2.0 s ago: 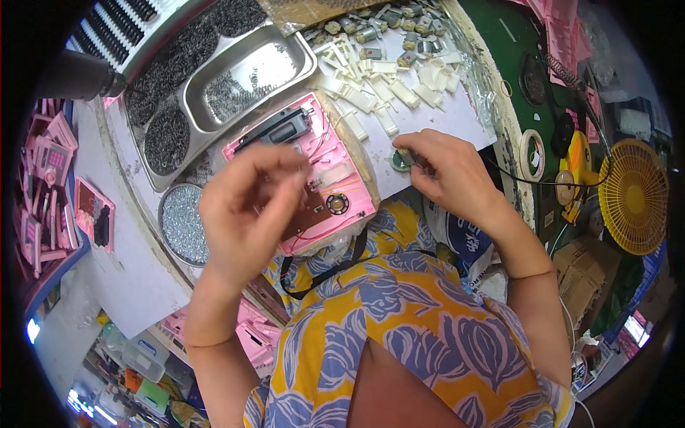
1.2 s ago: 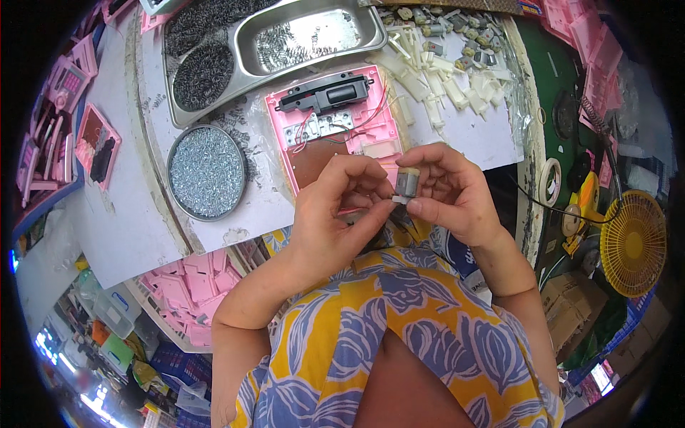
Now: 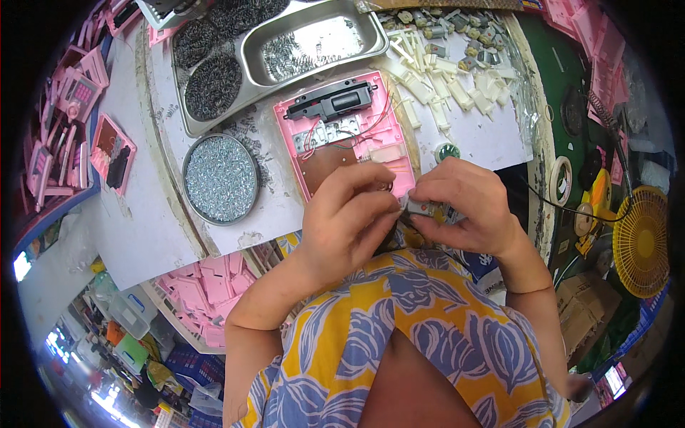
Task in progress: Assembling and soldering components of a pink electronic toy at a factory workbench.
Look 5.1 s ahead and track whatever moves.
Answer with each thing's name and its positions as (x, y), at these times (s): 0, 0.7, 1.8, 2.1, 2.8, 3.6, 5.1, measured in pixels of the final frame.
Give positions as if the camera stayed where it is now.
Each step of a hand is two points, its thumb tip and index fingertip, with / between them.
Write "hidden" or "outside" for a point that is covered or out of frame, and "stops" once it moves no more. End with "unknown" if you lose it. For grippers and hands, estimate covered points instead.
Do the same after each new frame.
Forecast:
small silver motor: (418, 205) (395, 140) (380, 121) stops
small white plastic gear: (404, 201) (381, 144) hidden hidden hidden hidden hidden
black soldering iron: (613, 139) (613, 139) (613, 139) (613, 139) (613, 139) (631, 178) (477, 165)
left hand: (389, 214)/(391, 199) (316, 150)/(310, 150) (354, 152)/(351, 140) (337, 176)/(336, 169) (358, 147)/(360, 144) (371, 143)/(367, 138) (374, 139)/(371, 129)
right hand: (420, 213)/(419, 190) (410, 151)/(404, 129) (376, 139)/(376, 132) (379, 142)/(377, 135) (446, 156)/(447, 149) (639, 185)/(630, 179) (459, 174)/(466, 145)

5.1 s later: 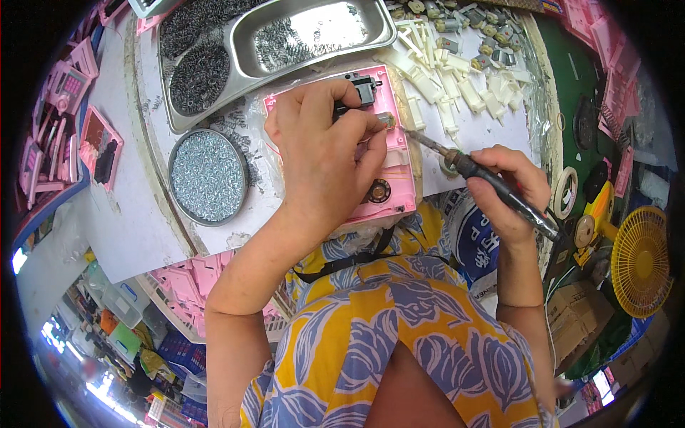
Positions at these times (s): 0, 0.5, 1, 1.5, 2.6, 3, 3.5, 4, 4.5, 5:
black soldering iron: (487, 180) (483, 179) (498, 188) (496, 179) (481, 171) (486, 175) (493, 177) (483, 136) (337, 107) (368, 135)
left hand: (373, 139)/(371, 129) (373, 139)/(371, 129) (375, 139)/(371, 128) (376, 139)/(374, 131) (377, 133)/(370, 127) (378, 130)/(372, 123) (387, 146)/(365, 122) (327, 125)/(329, 121) (345, 138)/(342, 130) (346, 122)/(334, 122)
right hand: (464, 184)/(475, 153) (455, 184)/(468, 154) (477, 188)/(494, 163) (475, 184)/(491, 159) (455, 176)/(467, 150) (462, 180)/(477, 156) (471, 176)/(486, 151) (470, 141)/(474, 103) (351, 123)/(329, 64) (372, 156)/(377, 108)

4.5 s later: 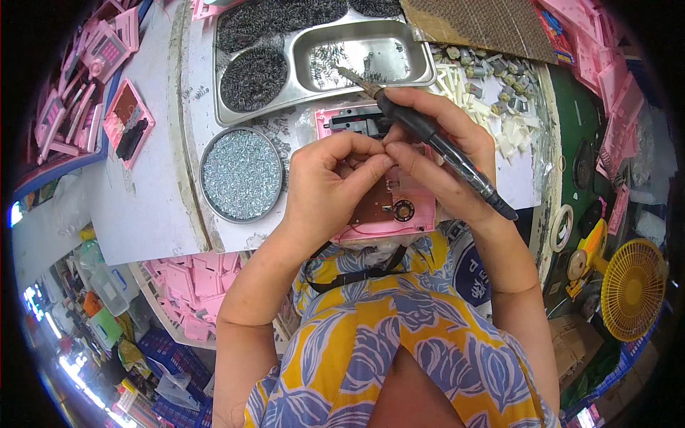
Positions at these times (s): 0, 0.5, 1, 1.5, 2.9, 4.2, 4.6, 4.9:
black soldering iron: (428, 133) (437, 158) (472, 189) (465, 191) (460, 184) (497, 200) (502, 193) (524, 190)
left hand: (384, 159)/(382, 152) (388, 145)/(377, 144) (373, 149)/(363, 151) (373, 150)/(363, 150) (374, 147)/(364, 148) (373, 142)/(362, 146) (366, 149)/(357, 146) (407, 209)/(405, 204)
right hand: (396, 147)/(388, 94) (405, 178)/(418, 138) (463, 195)/(469, 170) (454, 197)/(457, 177) (446, 190)/(446, 169) (488, 205)/(494, 186) (492, 196)/(502, 178) (514, 197)/(524, 174)

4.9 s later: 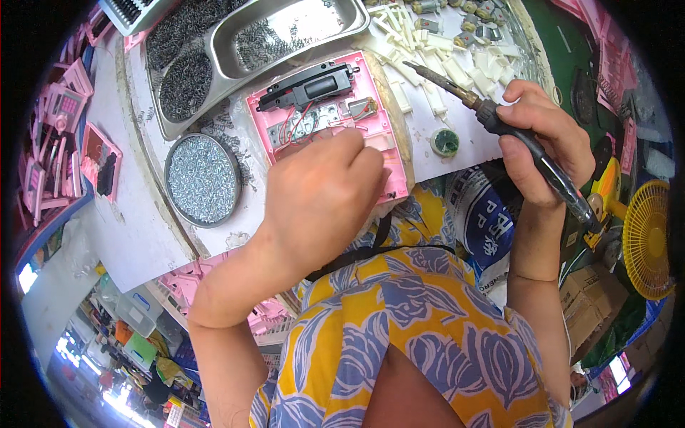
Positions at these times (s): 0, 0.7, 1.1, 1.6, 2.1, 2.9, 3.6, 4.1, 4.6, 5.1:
black soldering iron: (508, 128) (523, 160) (512, 146) (512, 167) (497, 168) (507, 191) (454, 206) (465, 207) (462, 204) (457, 209)
left hand: (371, 176)/(365, 172) (351, 169)/(352, 162) (362, 170)/(367, 162) (362, 177)/(363, 159) (365, 189)/(369, 171) (359, 169)/(358, 162) (356, 168)/(359, 161) (359, 169)/(361, 160) (360, 181)/(367, 169) (369, 188)/(362, 180)
right hand: (498, 140)/(503, 107) (508, 158)/(516, 129) (507, 154)/(515, 122) (500, 164)/(507, 136) (492, 166)/(498, 138) (500, 186)/(506, 161) (457, 206)/(452, 190) (474, 207)/(471, 186) (472, 209)/(469, 189) (456, 209)/(454, 190)

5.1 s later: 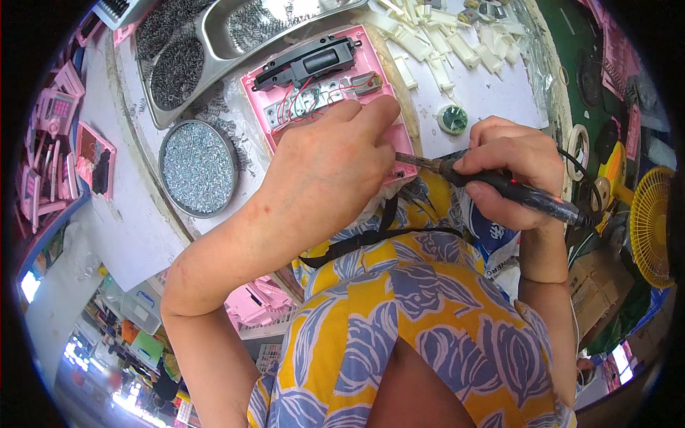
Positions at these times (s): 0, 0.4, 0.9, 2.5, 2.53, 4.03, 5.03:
black soldering iron: (487, 179) (598, 188) (659, 201) (634, 110) (634, 110) (634, 110) hidden
left hand: (374, 168)/(366, 160) (364, 166)/(361, 160) (349, 159)/(365, 149) (324, 115)/(327, 99) (325, 116)/(326, 101) (331, 163)/(356, 107) (319, 181)/(342, 115)
right hand: (468, 188)/(465, 167) (589, 177)/(584, 155) (658, 179)/(657, 176) (378, 82)/(399, 80) (378, 83)/(397, 81) (413, 43)/(419, 43) unknown

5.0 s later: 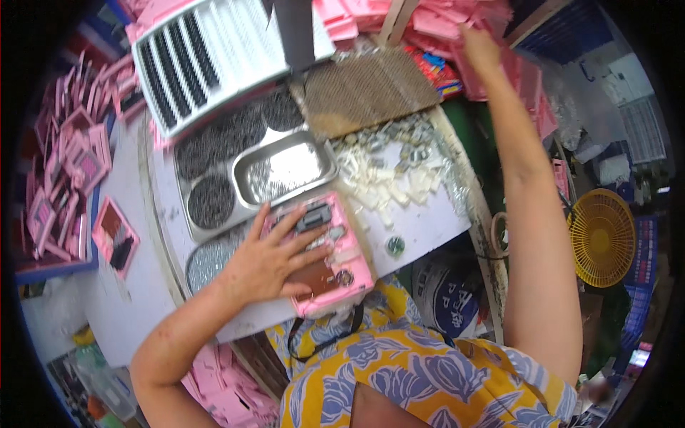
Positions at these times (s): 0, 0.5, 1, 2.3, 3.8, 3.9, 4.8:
pink plastic back cover: hidden hidden outside (318, 252) (305, 259) stops
dark gray electric screwdriver: (295, 30) (295, 30) (295, 30) hidden (406, 101) (418, 128) (489, 212)
left hand: (308, 295)/(323, 250) (305, 296)/(321, 256) (306, 294)/(323, 254) (308, 267)/(268, 223) (258, 274)/(255, 274) (277, 279)/(275, 277) (226, 268)/(220, 265)
right hand: (462, 37)/(457, 28) (464, 39)/(458, 29) outside (364, 264)/(359, 222) (278, 180)/(255, 163) (304, 214)/(274, 199) (367, 284)/(359, 247)

